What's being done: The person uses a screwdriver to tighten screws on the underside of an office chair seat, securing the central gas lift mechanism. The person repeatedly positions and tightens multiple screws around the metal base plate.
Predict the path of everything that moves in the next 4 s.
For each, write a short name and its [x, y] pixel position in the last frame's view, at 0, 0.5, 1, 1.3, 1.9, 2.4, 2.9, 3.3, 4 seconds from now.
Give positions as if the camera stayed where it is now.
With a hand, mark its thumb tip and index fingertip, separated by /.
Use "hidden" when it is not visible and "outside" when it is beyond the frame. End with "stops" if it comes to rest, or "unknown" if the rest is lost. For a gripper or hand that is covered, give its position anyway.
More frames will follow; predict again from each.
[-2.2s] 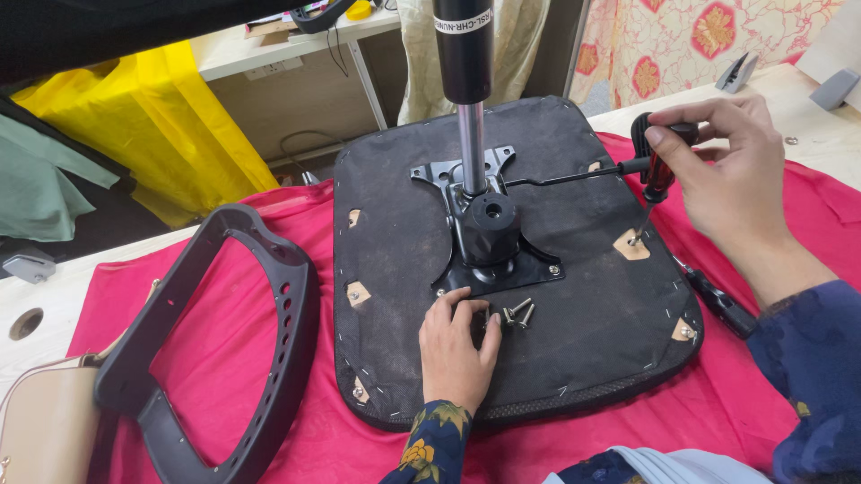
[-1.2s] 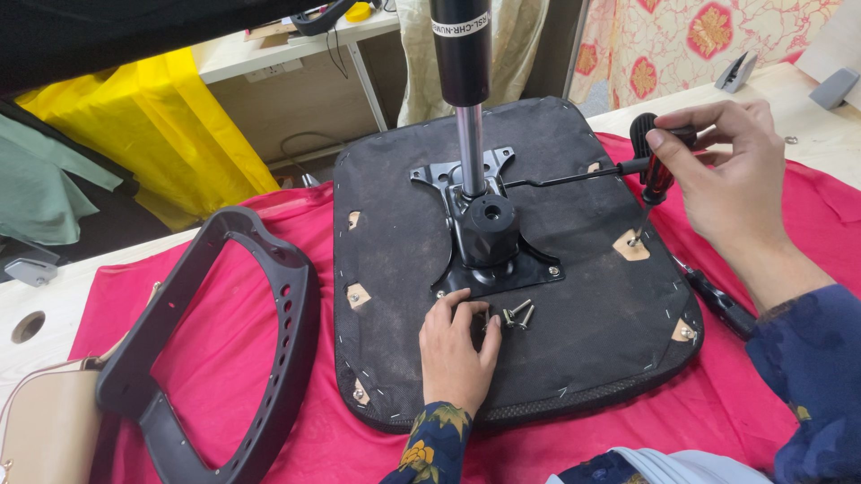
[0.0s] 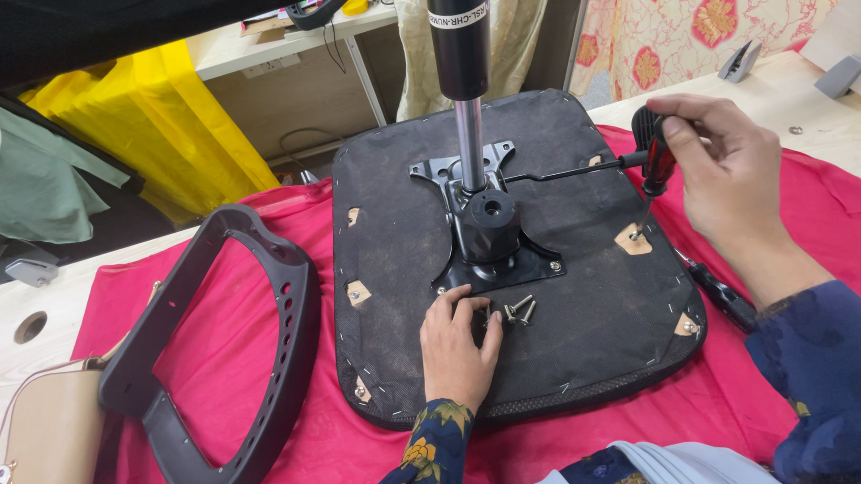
right hand: [668, 121]/[657, 108] [674, 122]/[657, 108] [686, 125]/[658, 117] [673, 119]/[652, 118] [692, 122]/[667, 94] [685, 126]/[672, 97] [680, 122]/[666, 109] [690, 127]/[672, 109] [667, 119]/[669, 109]

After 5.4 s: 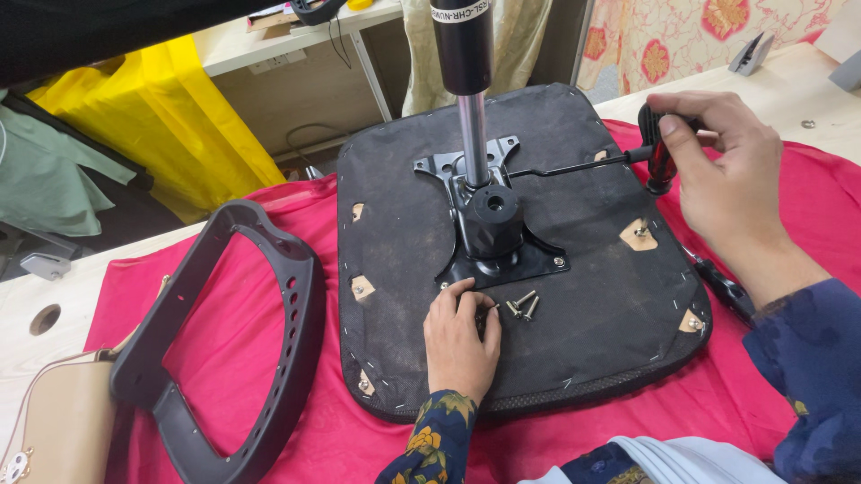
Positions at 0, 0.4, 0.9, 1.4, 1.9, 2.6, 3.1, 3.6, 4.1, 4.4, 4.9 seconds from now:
left hand: [493, 311]/[486, 303] [493, 312]/[486, 303] [494, 314]/[486, 306] [496, 312]/[487, 304] [496, 312]/[487, 304] [496, 311]/[487, 303] [496, 312]/[487, 303] [495, 312]/[487, 303] [491, 304]/[484, 300] [468, 295]/[463, 289] [462, 295]/[460, 276]
right hand: [672, 120]/[658, 103] [687, 113]/[670, 90] [677, 119]/[661, 104] [673, 114]/[661, 96] [663, 115]/[655, 98] [671, 129]/[650, 111] [699, 121]/[674, 96] [691, 124]/[678, 99] [680, 120]/[661, 104] [696, 122]/[679, 98] [677, 125]/[659, 99]

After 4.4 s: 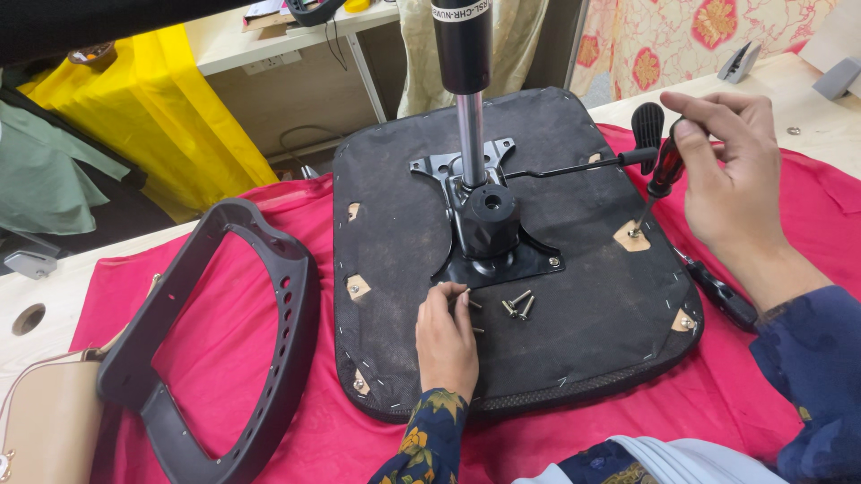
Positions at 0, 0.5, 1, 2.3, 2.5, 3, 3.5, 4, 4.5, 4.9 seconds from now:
red and black screwdriver: [665, 176] [655, 178] [654, 177] [660, 175] [669, 174] [701, 182] [729, 180] [524, 294] [464, 341] [409, 340]
silver screw: hidden hidden hidden hidden hidden hidden hidden hidden [377, 293] [353, 283]
left hand: [462, 296]/[457, 290] [456, 296]/[454, 277] [456, 293]/[455, 289] [459, 294]/[458, 289] [460, 294]/[459, 289] [461, 295]/[460, 291] [453, 296]/[451, 293] [429, 324]/[424, 305] [364, 293]/[380, 277] [346, 287]/[353, 274]
right hand: [686, 128]/[671, 104] [668, 130]/[651, 106] [667, 126]/[653, 101] [670, 127]/[661, 108] [676, 117]/[687, 113] [711, 142]/[746, 136] [783, 170]/[813, 169] [561, 305]/[519, 274] [459, 344]/[440, 331] [401, 343]/[391, 332]

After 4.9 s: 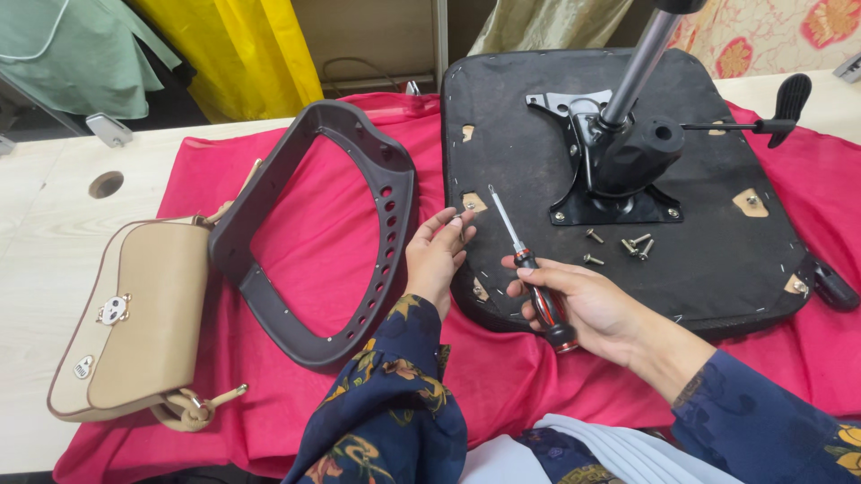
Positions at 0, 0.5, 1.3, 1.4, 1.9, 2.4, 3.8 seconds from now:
red and black screwdriver: [530, 272] [528, 280] [541, 271] [542, 269] [512, 127] [500, 116] [484, 95]
silver screw: [457, 219] [457, 187] [455, 167] [455, 164] [454, 152] stops
left hand: [454, 220]/[454, 212] [452, 180]/[449, 169] [455, 158]/[457, 153] [455, 159]/[457, 152] [456, 154]/[450, 147] [457, 150]/[452, 142] [461, 156]/[459, 150]
right hand: [528, 271]/[505, 265] [521, 281]/[509, 275] [531, 262]/[520, 270] [532, 254]/[517, 265] [518, 144]/[517, 126] [517, 122]/[508, 104] [485, 79]/[501, 56]

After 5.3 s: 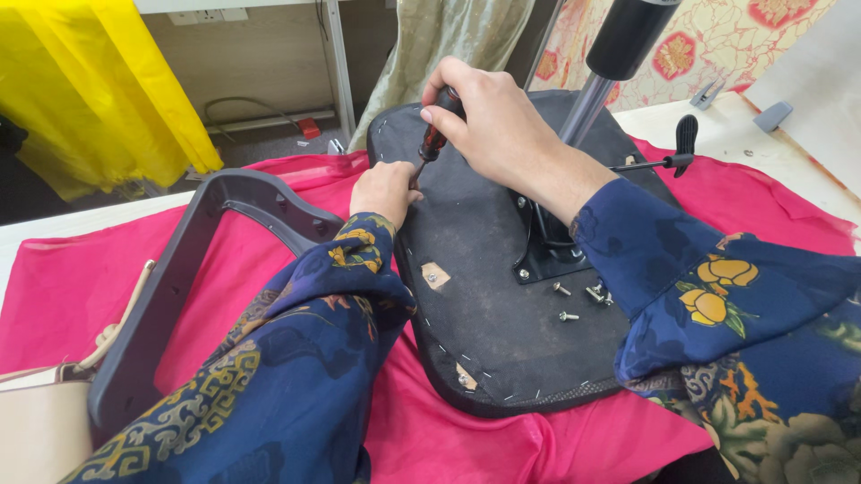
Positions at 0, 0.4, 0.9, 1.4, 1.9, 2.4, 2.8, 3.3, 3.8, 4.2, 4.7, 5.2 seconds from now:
red and black screwdriver: [433, 138] [434, 135] [431, 137] [433, 141] [433, 141] [425, 135] [421, 135] [419, 136] [419, 135] [451, 166] [480, 264] [474, 266]
right hand: [426, 111]/[435, 96] [427, 112]/[435, 97] [421, 110]/[429, 98] [424, 118]/[428, 109] [428, 112]/[435, 105] [419, 100]/[424, 87] [416, 100]/[410, 85] [417, 93]/[408, 87] [413, 87]/[404, 83] [457, 157]/[466, 141] [489, 273]/[471, 275] [484, 279]/[466, 280]

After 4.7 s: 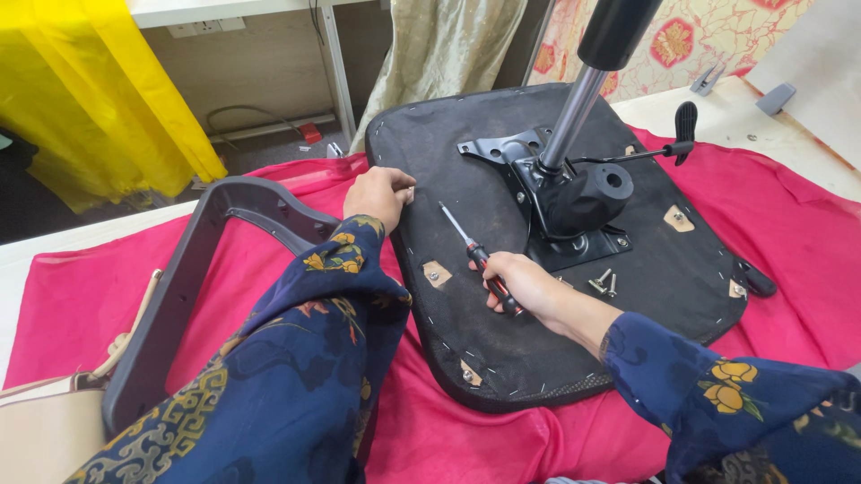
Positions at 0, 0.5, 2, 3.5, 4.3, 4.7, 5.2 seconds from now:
right hand: [490, 268]/[472, 271] [485, 274]/[467, 276] [482, 271]/[469, 273] [467, 272]/[473, 276] stops

